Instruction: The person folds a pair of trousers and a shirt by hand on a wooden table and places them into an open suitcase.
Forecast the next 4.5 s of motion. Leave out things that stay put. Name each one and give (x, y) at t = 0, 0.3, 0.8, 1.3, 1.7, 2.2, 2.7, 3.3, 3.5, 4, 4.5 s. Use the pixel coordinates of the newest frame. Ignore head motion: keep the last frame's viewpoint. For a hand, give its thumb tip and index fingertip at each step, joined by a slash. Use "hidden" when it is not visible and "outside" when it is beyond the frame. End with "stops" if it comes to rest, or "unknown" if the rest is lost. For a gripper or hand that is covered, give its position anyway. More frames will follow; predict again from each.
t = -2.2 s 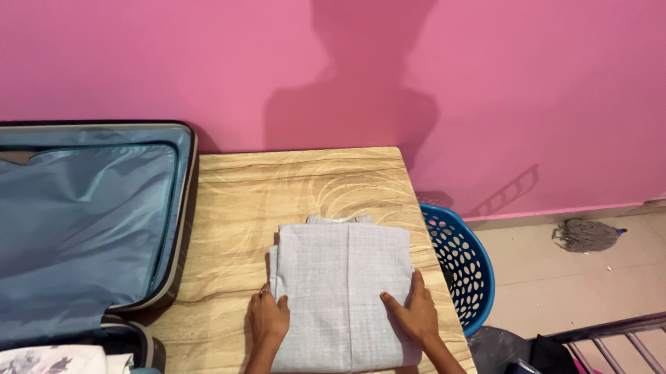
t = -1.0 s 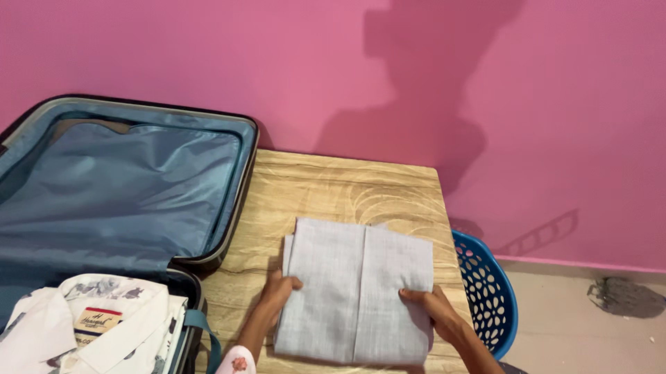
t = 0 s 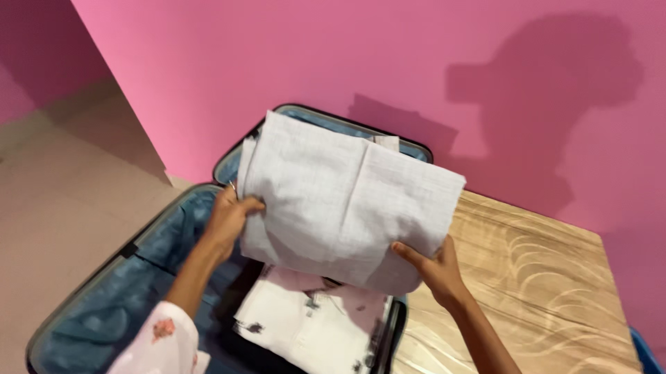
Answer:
folded light grey garment: (346, 206) (325, 280) (322, 286) (324, 288) (305, 275) (199, 268) (198, 274) (210, 277) (203, 275) (201, 257) (202, 255)
left hand: (257, 203)/(263, 191) (257, 255)/(258, 263) (264, 267)/(247, 264) (273, 271)/(276, 277) (257, 292)/(266, 270) (216, 297)/(224, 292) (209, 273)/(201, 248) (226, 266)/(226, 263) (218, 264)/(216, 261) (229, 273)/(225, 243) (236, 293)/(222, 244)
right hand: (395, 249)/(402, 233) (381, 328)/(398, 296) (386, 303)/(414, 303) (386, 313)/(443, 351) (378, 284)/(419, 294) (269, 244)/(283, 233) (254, 267)/(282, 242) (279, 268)/(280, 245) (266, 259)/(272, 244) (238, 266)/(260, 240) (219, 273)/(258, 238)

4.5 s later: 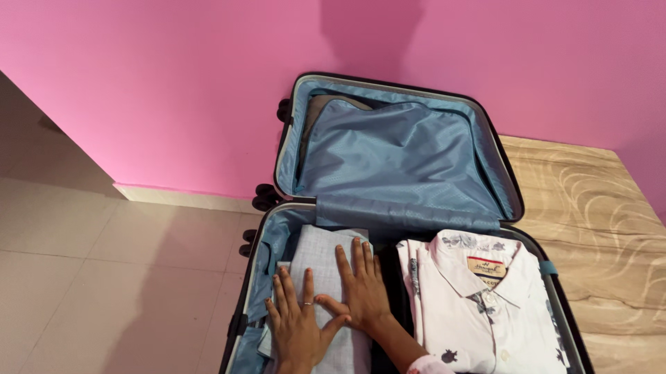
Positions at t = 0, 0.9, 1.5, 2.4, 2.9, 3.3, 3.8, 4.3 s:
folded light grey garment: (323, 291) (567, 312) stops
left hand: (347, 313)/(306, 265) (392, 290)/(386, 267) (484, 308)/(460, 274) outside outside outside outside outside
right hand: (317, 298)/(343, 245) (415, 308)/(408, 290) (495, 359)/(485, 329) outside outside outside outside outside

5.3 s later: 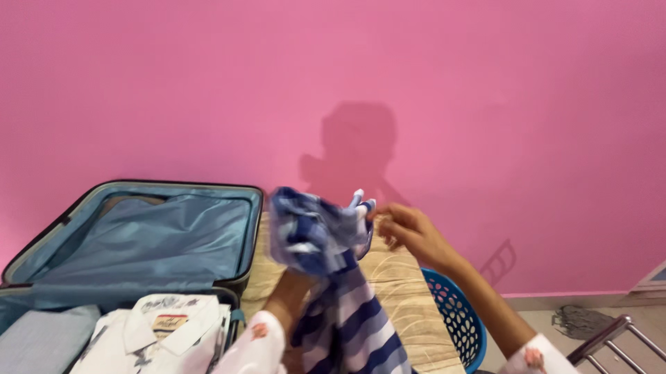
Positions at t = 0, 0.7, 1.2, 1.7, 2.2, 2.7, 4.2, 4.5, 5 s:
blue and white checked shirt: (335, 286) (382, 287) (409, 288) (385, 266) (393, 276) (380, 267) outside outside outside
left hand: (346, 236)/(330, 208) (336, 283)/(364, 273) (364, 215)/(367, 198) (412, 175)/(434, 157) (375, 235)/(378, 213) (347, 125)/(332, 126) outside/(613, 151) (589, 173)/(511, 150) (385, 147)/(335, 127)
right hand: (382, 226)/(371, 218) (385, 241)/(378, 230) (418, 243)/(402, 232) (408, 228)/(397, 205) (454, 180)/(451, 180) (435, 264)/(432, 237) outside (564, 371)/(543, 349) (623, 314)/(625, 269)

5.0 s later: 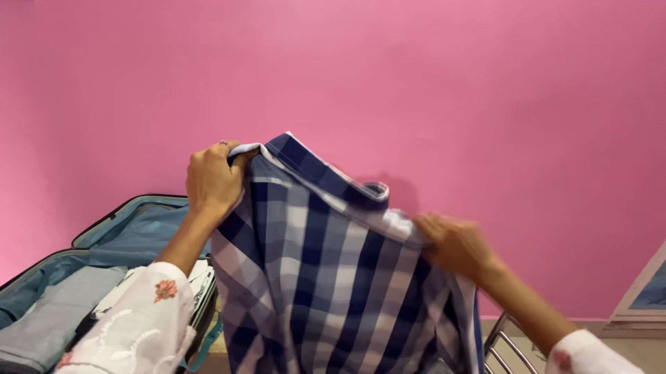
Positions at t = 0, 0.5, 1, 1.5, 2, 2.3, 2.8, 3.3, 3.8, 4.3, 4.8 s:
blue and white checked shirt: (343, 280) (329, 265) (315, 262) (326, 245) (324, 277) (324, 280) (324, 274) (319, 281) (319, 283) (323, 278) (325, 281)
left hand: (253, 146)/(241, 141) (231, 199)/(207, 189) (234, 202)/(219, 196) (262, 191)/(255, 186) (320, 260)/(305, 249) (323, 280)/(309, 268) (323, 278)/(307, 265) (308, 276)/(302, 266) (249, 317)/(234, 290) (279, 259)/(273, 253) (264, 249)/(248, 245)
right hand: (420, 244)/(419, 218) (461, 188)/(448, 185) (441, 203)/(433, 202) (413, 200)/(409, 201) (351, 260)/(353, 250) (339, 283)/(346, 266) (338, 281)/(344, 261) (338, 275)/(344, 257) (298, 317)/(295, 315) (271, 301)/(286, 287) (289, 308)/(288, 315)

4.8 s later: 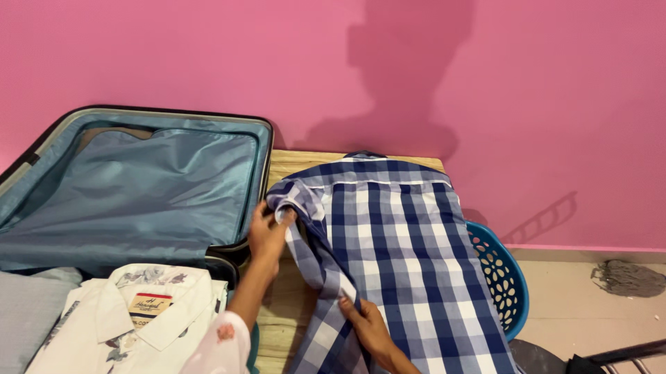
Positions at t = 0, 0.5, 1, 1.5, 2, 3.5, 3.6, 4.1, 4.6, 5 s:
blue and white checked shirt: (395, 268) (393, 266) (395, 273) (414, 264) (410, 238) (416, 227) (415, 235) (426, 280) (431, 298) (431, 304)
left hand: (294, 214)/(266, 201) (274, 257)/(276, 269) (380, 211)/(383, 190) (400, 340)/(394, 303) (394, 282)/(382, 260) (364, 240)/(356, 213) (366, 245)/(360, 222) (375, 320)/(351, 290) outside/(352, 358) outside
right hand: (340, 306)/(335, 310) (370, 292)/(361, 312) (342, 269)/(379, 225) (528, 215)/(554, 196) (414, 238)/(413, 228) (397, 222)/(396, 211) (402, 241)/(401, 230) (391, 320)/(391, 334) (409, 332)/(403, 334) outside

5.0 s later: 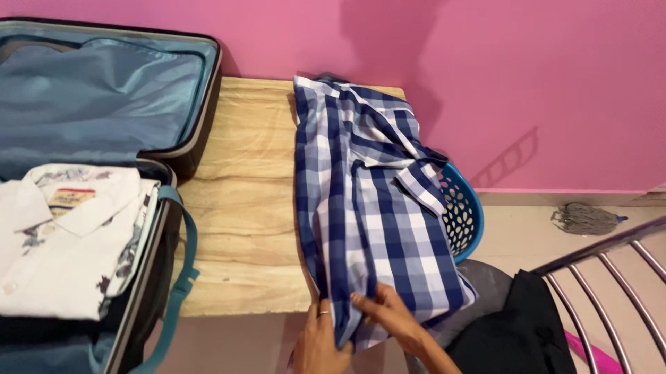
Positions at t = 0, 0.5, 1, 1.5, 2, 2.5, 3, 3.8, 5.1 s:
blue and white checked shirt: (373, 213) (370, 217) (370, 232) (368, 230) (370, 206) (374, 207) (370, 191) (358, 174) (369, 174)
left hand: (348, 344)/(327, 298) (344, 329)/(316, 315) (324, 356)/(304, 346) outside/(302, 373) (353, 289)/(348, 267) (344, 267)/(333, 233) (350, 262)/(328, 236) (376, 208)/(357, 180) (403, 148)/(413, 151)
right hand: (346, 299)/(350, 304) (411, 311)/(416, 322) (389, 353)/(390, 350) (393, 354)/(396, 348) (411, 293)/(413, 280) (369, 267)/(374, 243) (364, 244)/(376, 219) (442, 191)/(448, 173) (470, 175)/(460, 180)

